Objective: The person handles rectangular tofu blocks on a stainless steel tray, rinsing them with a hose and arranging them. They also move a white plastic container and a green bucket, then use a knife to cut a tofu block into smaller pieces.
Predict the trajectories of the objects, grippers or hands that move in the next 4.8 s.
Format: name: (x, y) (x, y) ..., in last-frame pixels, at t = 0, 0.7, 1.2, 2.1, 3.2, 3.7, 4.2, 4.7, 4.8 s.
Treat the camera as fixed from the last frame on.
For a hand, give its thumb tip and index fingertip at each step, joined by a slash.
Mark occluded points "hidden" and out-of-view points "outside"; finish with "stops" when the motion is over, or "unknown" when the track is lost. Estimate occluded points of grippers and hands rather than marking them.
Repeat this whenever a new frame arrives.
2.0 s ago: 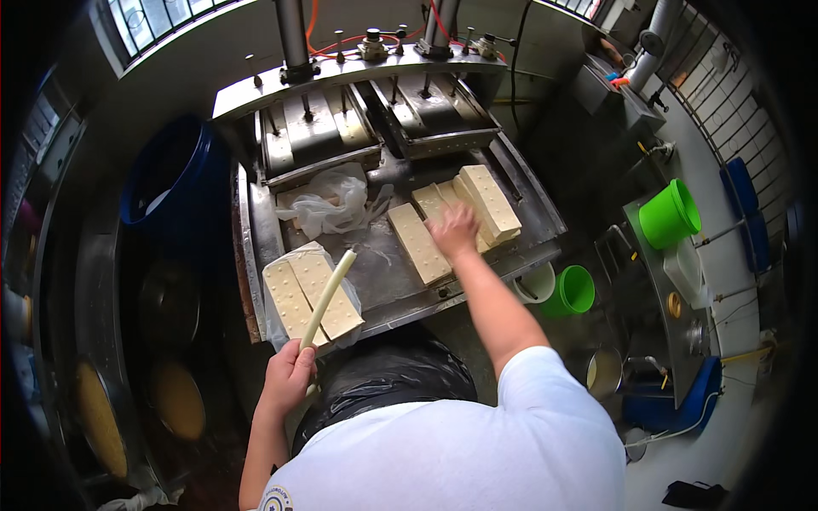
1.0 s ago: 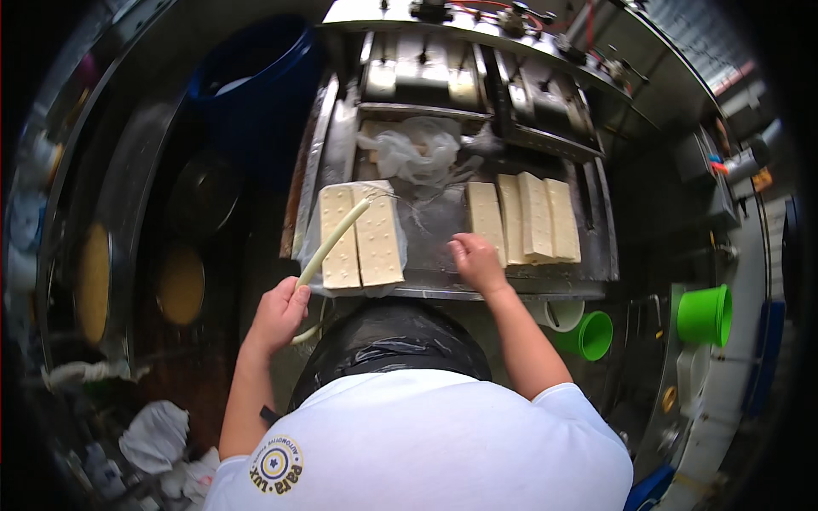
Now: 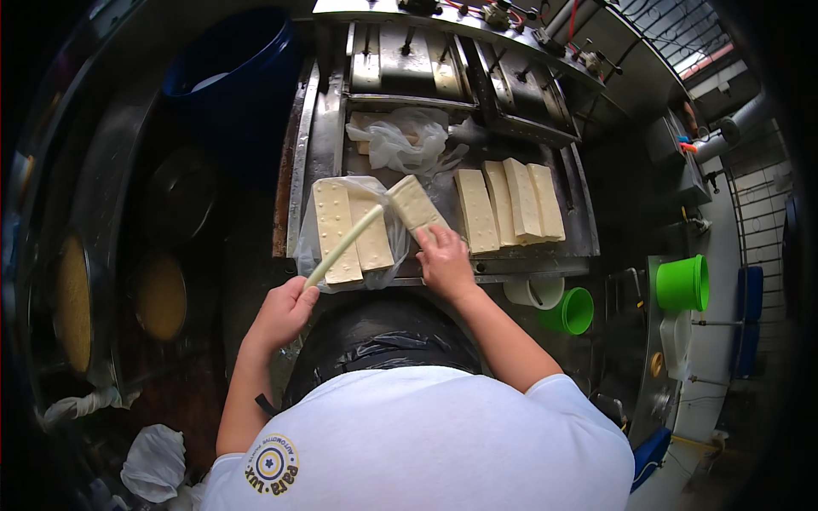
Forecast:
pale water hose: (344, 244) (375, 252) (401, 269) (399, 268) (381, 239) (320, 236) (308, 291) (326, 268) (324, 263)
rectangular tofu block: (419, 213) (437, 229) (420, 224) (416, 226) (469, 203) (484, 200) stops
left hand: (316, 291)/(311, 302) (344, 291)/(333, 301) (370, 302)/(353, 307) (366, 303)/(351, 308) (351, 287)/(341, 299) (300, 284)/(296, 299) (287, 334)/(285, 348) (294, 311)/(288, 324) (293, 306)/(287, 320)
right hand: (421, 257)/(427, 229) (392, 217)/(391, 190) (439, 267)/(437, 278) (446, 260)/(445, 272) (481, 214)/(488, 196) (382, 256)/(388, 242) (365, 251)/(388, 231) (371, 239)/(374, 235) (390, 252)/(392, 246)

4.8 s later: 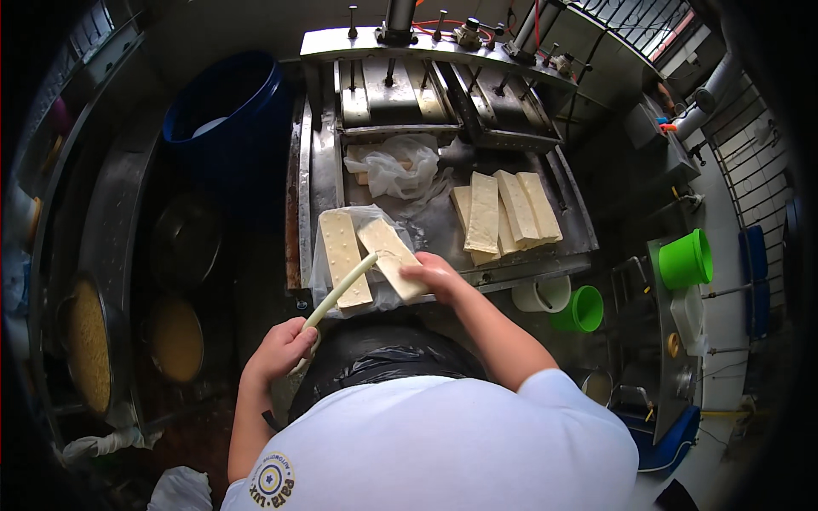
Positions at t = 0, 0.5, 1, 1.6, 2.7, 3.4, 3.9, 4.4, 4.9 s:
pale water hose: (340, 287) (369, 280) (360, 266) (378, 276) (339, 253) (361, 269) (368, 266) (417, 258) (406, 252)
rectangular tofu block: (392, 258) (414, 236) (407, 260) (410, 239) (367, 231) (410, 239) (432, 246) (463, 235) (552, 191)
thin white cloth strip: hidden hidden hidden hidden hidden hidden hidden (452, 259) (518, 241)
left hand: (315, 331)/(310, 344) (339, 318)/(332, 329) (338, 311)/(331, 327) (357, 320)/(349, 330) (336, 304)/(335, 314) (348, 316)/(344, 324) (348, 311)/(341, 320) (387, 300)/(378, 314) (379, 297)/(371, 311)
right hand: (400, 273)/(401, 268) (412, 299)/(412, 286) (371, 228)/(378, 196) (412, 277)/(428, 242) (363, 250)/(389, 232) (425, 271)/(434, 243) (376, 240)/(372, 208) (457, 241)/(470, 220) (514, 230)/(547, 222)

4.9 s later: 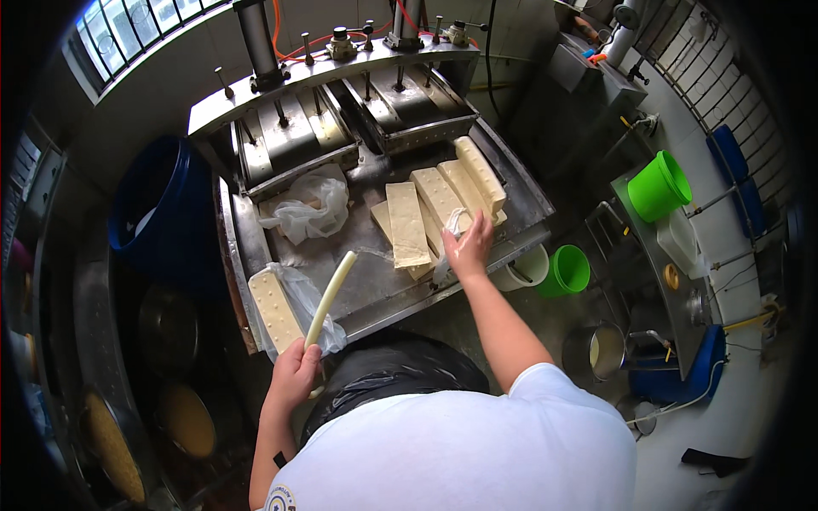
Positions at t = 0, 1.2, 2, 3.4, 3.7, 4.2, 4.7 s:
pale water hose: (330, 295) (253, 289) (308, 282) (267, 360) (262, 357) (303, 347) (262, 326)
rectangular tofu block: (479, 175) (507, 175) (508, 179) (475, 192) stops
rectangular tofu block: (276, 310) (276, 310) (276, 310) (286, 306) (307, 296) (347, 282) (326, 282)
thin white cloth strip: (450, 243) (368, 168) (294, 189) stops
left hand: (316, 347)/(315, 360) (266, 339)/(277, 349) (311, 331)/(316, 343) (271, 401)/(275, 416) (266, 399)/(270, 412) (288, 385)/(288, 392) (258, 374)/(261, 385)
right hand: (449, 230)/(482, 209) (377, 177)/(388, 166) (502, 188)/(521, 176) (295, 334)/(296, 286) (300, 315)/(305, 281) (379, 280)/(386, 265) (289, 276)/(294, 250)

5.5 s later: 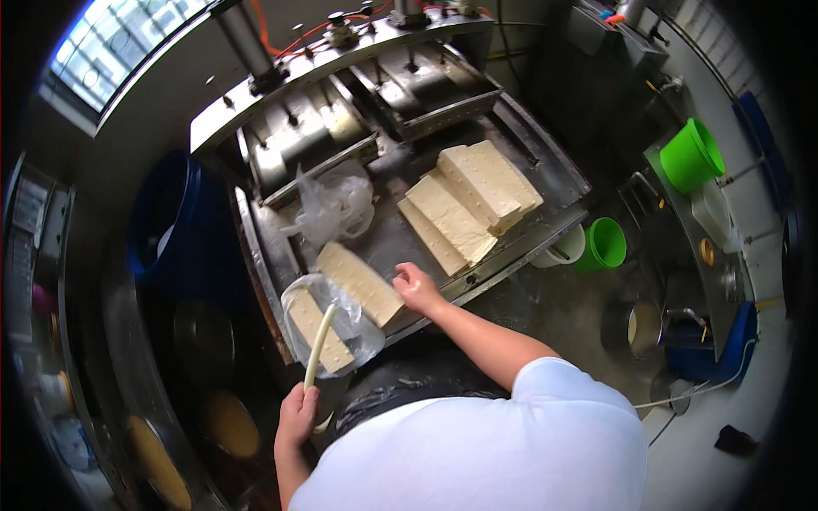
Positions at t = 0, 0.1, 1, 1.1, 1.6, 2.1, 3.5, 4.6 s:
pale water hose: (318, 344) (333, 345) (342, 335) (351, 336) (354, 333) (354, 334) (330, 325) (303, 332)
rectangular tofu block: (359, 284) (364, 280) (371, 274) (370, 273) (358, 270) (369, 273) (364, 261) (443, 188)
left hand: (315, 388)/(318, 398) (320, 389)/(321, 398) (318, 370)/(316, 378) (323, 367)/(320, 376) (326, 364)/(324, 373) (330, 370)/(328, 375) (320, 367)/(322, 372) (295, 374)/(297, 385)
right hand: (393, 280)/(394, 268) (396, 295)/(400, 276) (394, 320)/(419, 284) (388, 313)/(417, 287) (393, 293)/(392, 298) (407, 299)/(406, 296) (369, 298)/(369, 262) (341, 345)/(332, 312)

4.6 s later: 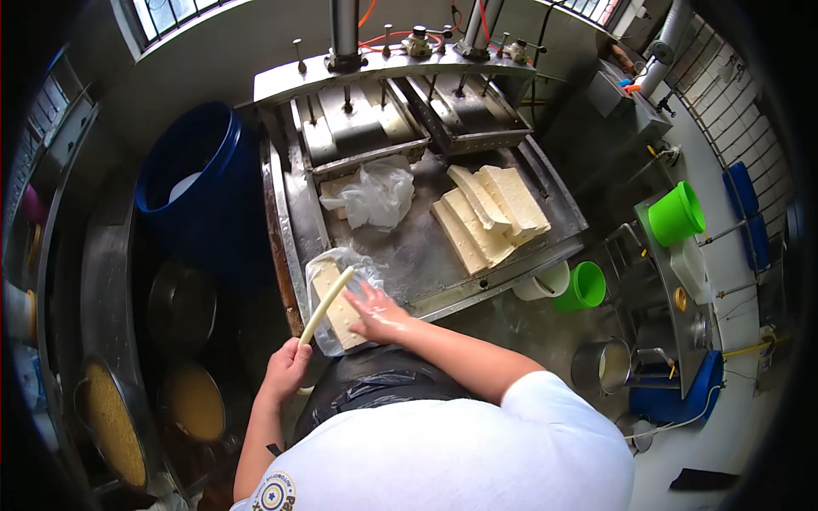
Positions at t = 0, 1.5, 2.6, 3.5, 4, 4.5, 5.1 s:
pale water hose: (325, 304) (324, 326) (338, 326) (351, 331) (369, 348) (332, 321) (312, 313)
rectangular tofu block: (339, 304) (393, 294) (398, 292) (397, 292) (387, 278) (389, 299) (382, 256)
left hand: (309, 346)/(306, 359) (310, 350)/(302, 360) (323, 365)/(317, 377) (328, 362)/(320, 372) (335, 373)/(324, 381) (314, 361)/(305, 372) (300, 353)/(294, 368)
right hand: (356, 326)/(351, 293) (417, 315)/(409, 275) (405, 280)/(411, 277) (426, 303)/(427, 301) (385, 304)/(390, 262) (395, 298)/(411, 270) (402, 275)/(406, 263)

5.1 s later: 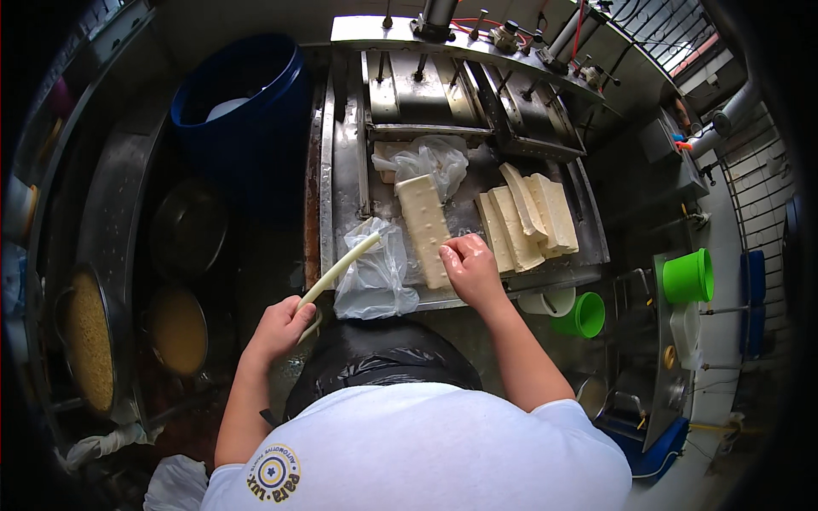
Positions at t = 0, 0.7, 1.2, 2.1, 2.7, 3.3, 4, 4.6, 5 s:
pale water hose: (337, 268) (346, 285) (333, 273) (341, 284) (319, 287) (369, 260) (380, 298) (367, 262) (308, 252)
rectangular tofu block: (426, 230) (385, 242) (357, 253) (402, 239) (400, 258) (566, 137) (535, 199) stops
translucent white wrapping sheet: (374, 271) (374, 271) (374, 271) (374, 271) (374, 271) (374, 271) (384, 278) (406, 291) (434, 286)
left hand: (315, 308)/(303, 321) (319, 324)/(307, 335) (310, 314)/(300, 329) (317, 324)/(307, 338) (305, 331)/(296, 344) (338, 298)/(325, 308) (342, 327)/(325, 335) (337, 303)/(321, 317) (290, 291)/(279, 309)
right hand: (440, 254)/(446, 243) (403, 237)/(413, 213) (351, 278)/(334, 256) (397, 276)/(409, 240) (397, 276)/(396, 244) (552, 156)/(575, 131) (382, 316)/(370, 275) (435, 274)/(437, 272) (401, 295)/(411, 290)

